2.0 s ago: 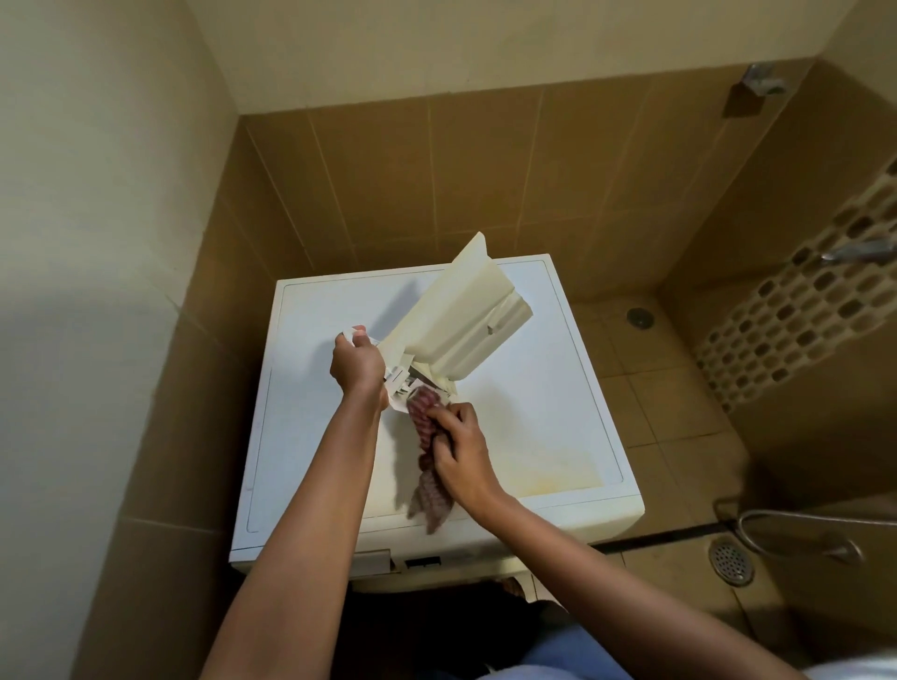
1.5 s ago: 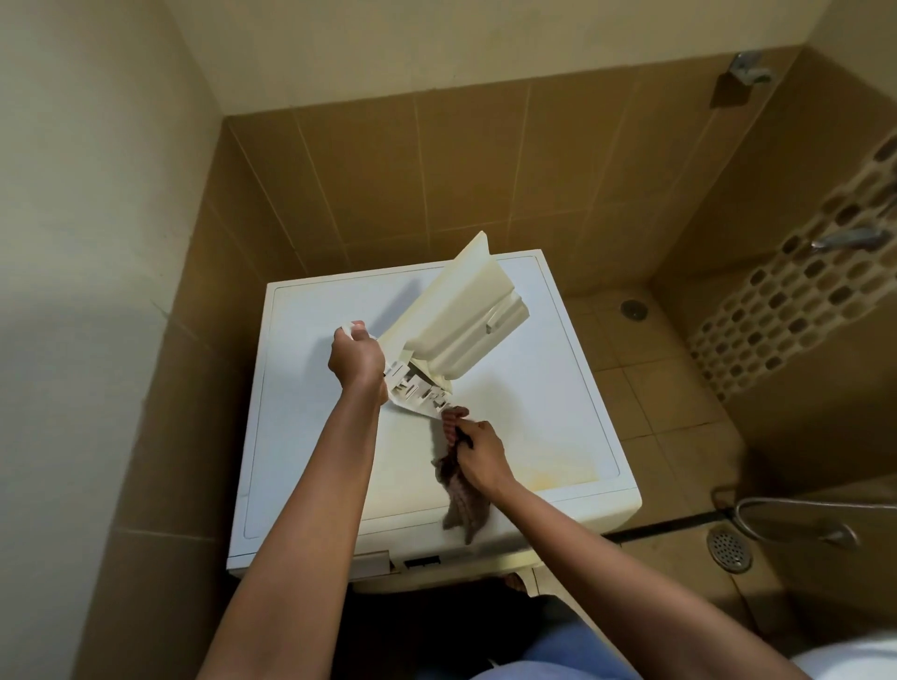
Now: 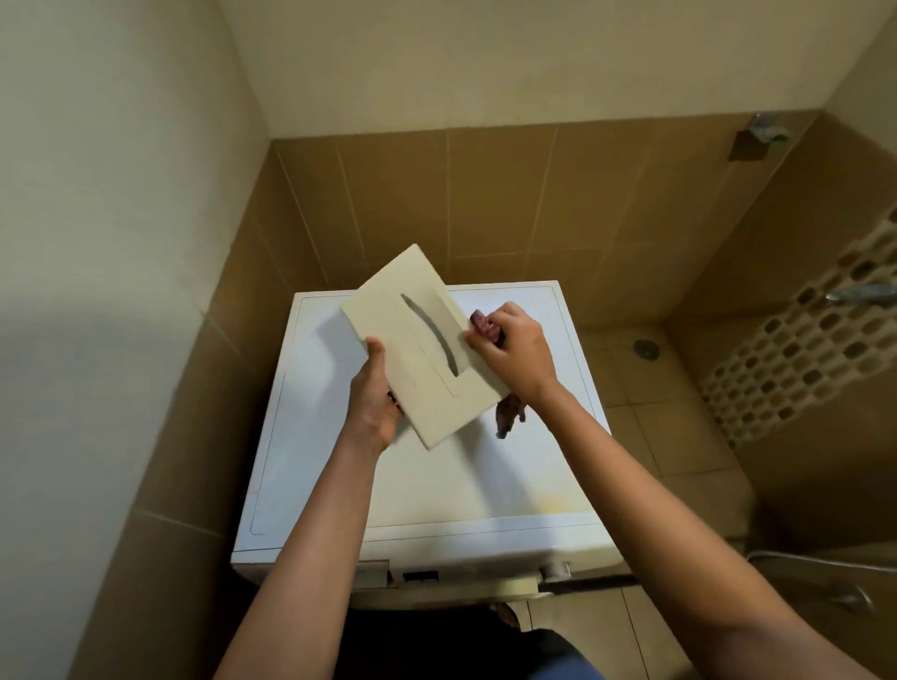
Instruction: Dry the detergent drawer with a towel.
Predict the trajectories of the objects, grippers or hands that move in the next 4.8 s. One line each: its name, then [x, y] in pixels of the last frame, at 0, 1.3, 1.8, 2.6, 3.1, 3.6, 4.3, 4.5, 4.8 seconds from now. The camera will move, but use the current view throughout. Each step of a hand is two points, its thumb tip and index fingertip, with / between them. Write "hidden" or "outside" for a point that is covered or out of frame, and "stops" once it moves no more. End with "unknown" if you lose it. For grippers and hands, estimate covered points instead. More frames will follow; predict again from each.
white detergent drawer: [425, 345] [431, 381] [425, 383] [418, 354] [423, 346] [404, 334] [401, 361] stops
red checked towel: [499, 367] [457, 321] [448, 328] [474, 361] [469, 402] [425, 383] [439, 348] [446, 380] [437, 407]
left hand: [377, 335]/[400, 343] [376, 328]/[396, 343] [366, 313]/[394, 325] [380, 331]/[396, 355] [377, 332]/[400, 346] [363, 338]/[392, 345] [361, 338]/[385, 358] stops
right hand: [465, 330]/[488, 348] [399, 328]/[388, 303] [397, 338]/[381, 313] [468, 352]/[465, 324] [426, 434]/[432, 399] [381, 361]/[365, 329] [434, 310]/[429, 278] [440, 343]/[424, 326] [424, 373]/[428, 359]

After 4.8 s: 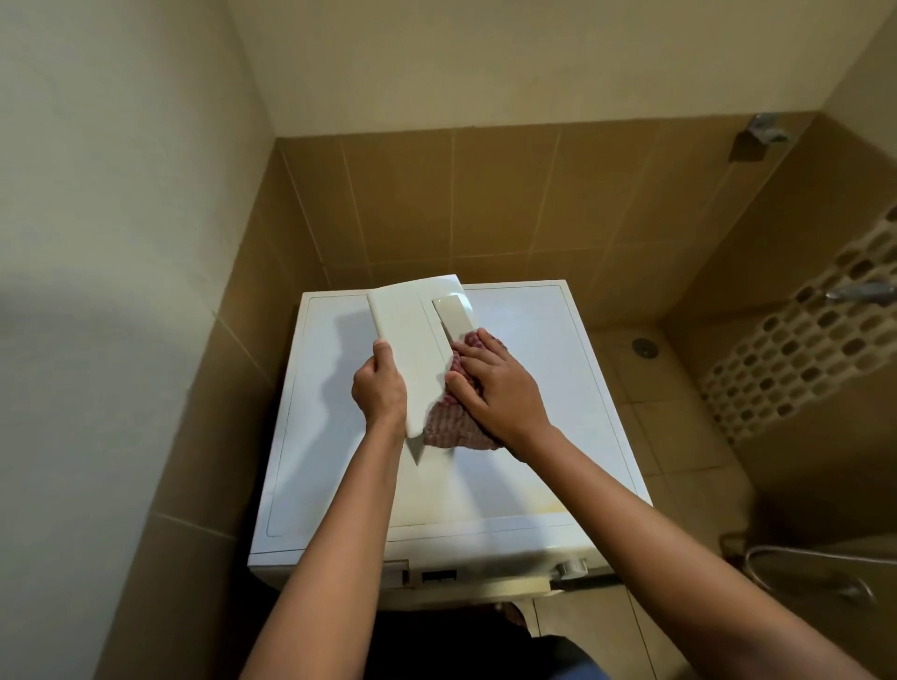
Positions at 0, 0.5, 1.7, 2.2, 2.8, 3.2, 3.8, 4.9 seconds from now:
white detergent drawer: [423, 356] [426, 348] [415, 351] [411, 361] [412, 356] [409, 355] [412, 350] [480, 383]
red checked towel: [460, 407] [480, 394] [473, 392] [428, 341] [484, 392] [469, 359] [434, 360] [547, 440]
left hand: [377, 339]/[398, 358] [378, 344]/[403, 356] [370, 344]/[393, 353] [363, 343]/[388, 349] [364, 345]/[386, 357] [363, 346]/[387, 357] [362, 345]/[386, 352] [484, 341]/[486, 375]
right hand: [448, 372]/[449, 358] [445, 405]/[438, 380] [437, 414]/[426, 382] [371, 324]/[361, 301] [469, 331]/[455, 341] [456, 385]/[450, 343] [400, 347]/[384, 316] [578, 402]/[559, 411]

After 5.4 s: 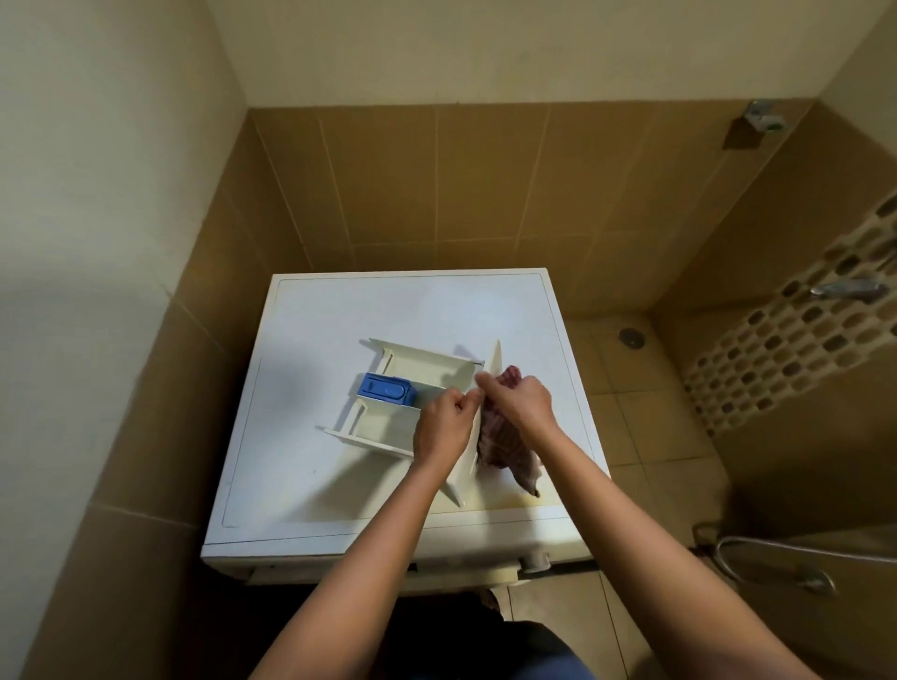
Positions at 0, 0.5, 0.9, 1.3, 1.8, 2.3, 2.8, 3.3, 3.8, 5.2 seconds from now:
white detergent drawer: [418, 407] [407, 386] [393, 385] [397, 391] [415, 400] [428, 409] [419, 399] [414, 383] [410, 398] [399, 400]
red checked towel: [505, 437] [492, 430] [495, 424] [483, 403] [469, 460] [504, 436] [470, 455] [449, 431] [431, 433] [396, 454]
left hand: [476, 388]/[464, 415] [377, 392]/[342, 404] [367, 380]/[344, 375] [397, 405]/[363, 388] [429, 445]/[379, 413] [432, 467]/[387, 418] [434, 435]/[377, 394] [394, 387]/[382, 369] [376, 395]/[368, 382] [355, 382]/[353, 371]
right hand: [482, 373]/[496, 398] [476, 395]/[491, 396] [484, 390]/[502, 394] [457, 418]/[451, 388] [428, 499]/[414, 461] [438, 462]/[440, 440] [467, 486]/[439, 499] [400, 429]/[383, 402] [397, 491]/[411, 457] [380, 431]/[391, 418]

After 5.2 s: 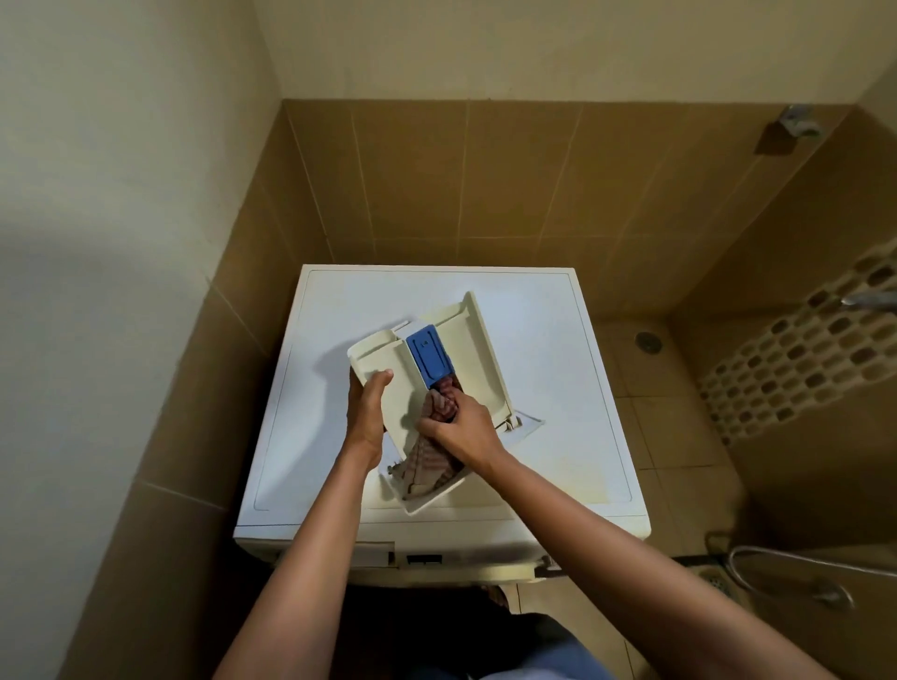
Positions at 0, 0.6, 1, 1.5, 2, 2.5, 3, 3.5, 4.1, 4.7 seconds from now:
red checked towel: [430, 446] [433, 447] [490, 404] [455, 363] [458, 366] [457, 394] [468, 414] [417, 430] [407, 463] [447, 435]
left hand: [392, 373]/[389, 362] [385, 366]/[390, 364] [383, 361]/[390, 358] [384, 365]/[389, 364] [383, 367]/[388, 365] [372, 366]/[374, 360] [378, 366]/[382, 360] [377, 368]/[380, 365] [376, 386]/[377, 376] [381, 382]/[385, 378]
right hand: [416, 422]/[426, 410] [443, 436]/[452, 418] [493, 410]/[504, 381] [423, 388]/[458, 329] [433, 375]/[444, 359] [435, 411]/[452, 412] [467, 435]/[464, 408] [405, 458]/[414, 411] [418, 471]/[413, 451] [424, 443]/[429, 435]

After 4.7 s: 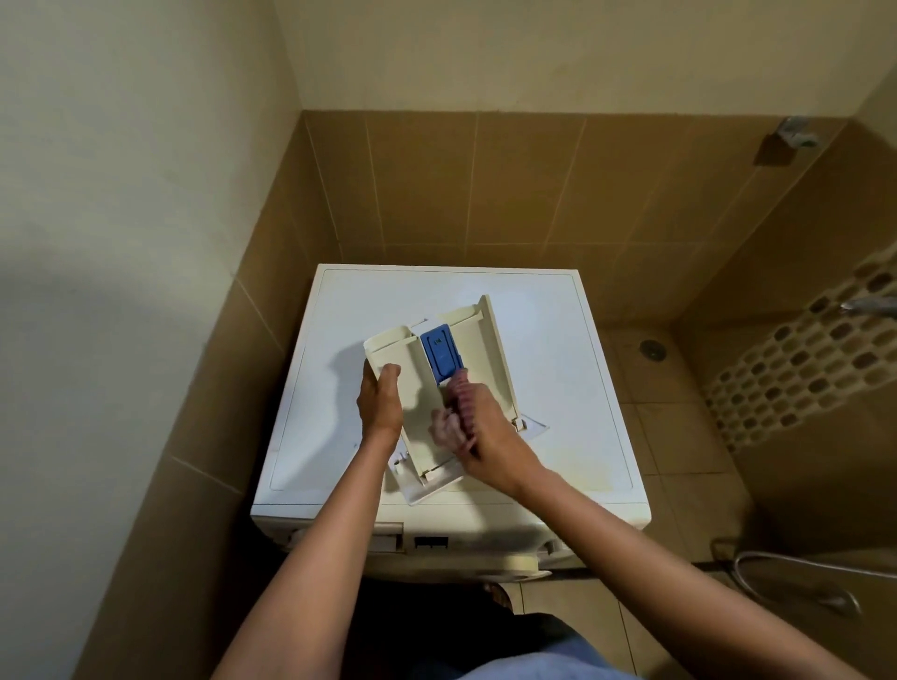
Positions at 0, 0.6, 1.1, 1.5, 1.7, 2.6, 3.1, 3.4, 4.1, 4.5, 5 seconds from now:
white detergent drawer: [443, 393] [439, 387] [443, 394] [435, 391] [431, 388] [449, 401] [423, 382] [421, 347] [392, 323] [375, 317] [388, 352]
red checked towel: [455, 414] [468, 429] [449, 451] [563, 386] [523, 395] [504, 369] [498, 370] [426, 402] [453, 362] [406, 432] [476, 428]
left hand: [394, 365]/[397, 363] [385, 367]/[388, 361] [388, 365]/[395, 372] [374, 359]/[383, 363] [365, 356]/[380, 368] [430, 368]/[459, 382] [399, 357]/[422, 362] [370, 366]/[404, 349] [360, 332]/[383, 322] [352, 319]/[380, 315] [354, 346]/[377, 351]
right hand: [434, 420]/[439, 414] [401, 442]/[412, 431] [452, 469]/[447, 467] [553, 377]/[549, 365] [510, 401]/[519, 364] [468, 386]/[459, 342] [457, 361]/[469, 315] [372, 428]/[369, 370] [435, 351]/[447, 334] [392, 435]/[382, 439] [470, 392]/[465, 400]

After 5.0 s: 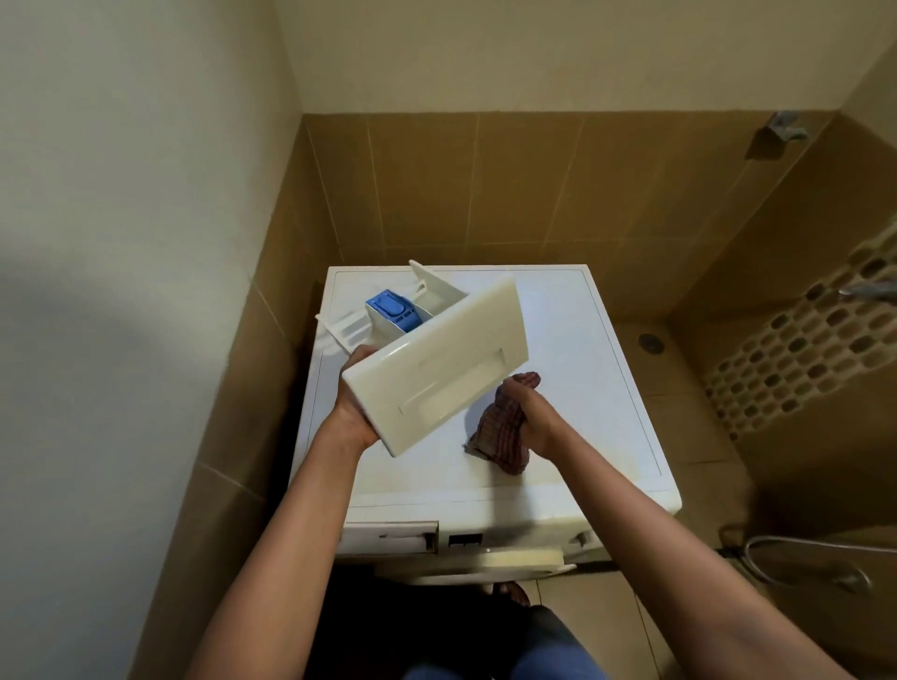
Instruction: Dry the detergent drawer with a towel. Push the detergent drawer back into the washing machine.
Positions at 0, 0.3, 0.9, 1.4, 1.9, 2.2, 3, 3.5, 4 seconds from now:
white detergent drawer: [423, 351] [415, 395] [432, 587] outside outside [360, 667] [354, 635] [361, 607] [362, 569]
left hand: [389, 346]/[412, 350] [374, 388]/[396, 398] [366, 590]/[394, 578] outside outside outside outside/[301, 679] [308, 639]/[314, 641] [315, 565]/[318, 571]
right hand: [499, 388]/[495, 397] [523, 398]/[516, 399] [538, 561]/[503, 545] outside outside/[425, 679] outside/[416, 650] [403, 663]/[405, 621] [437, 605]/[434, 609] [424, 575]/[412, 572]

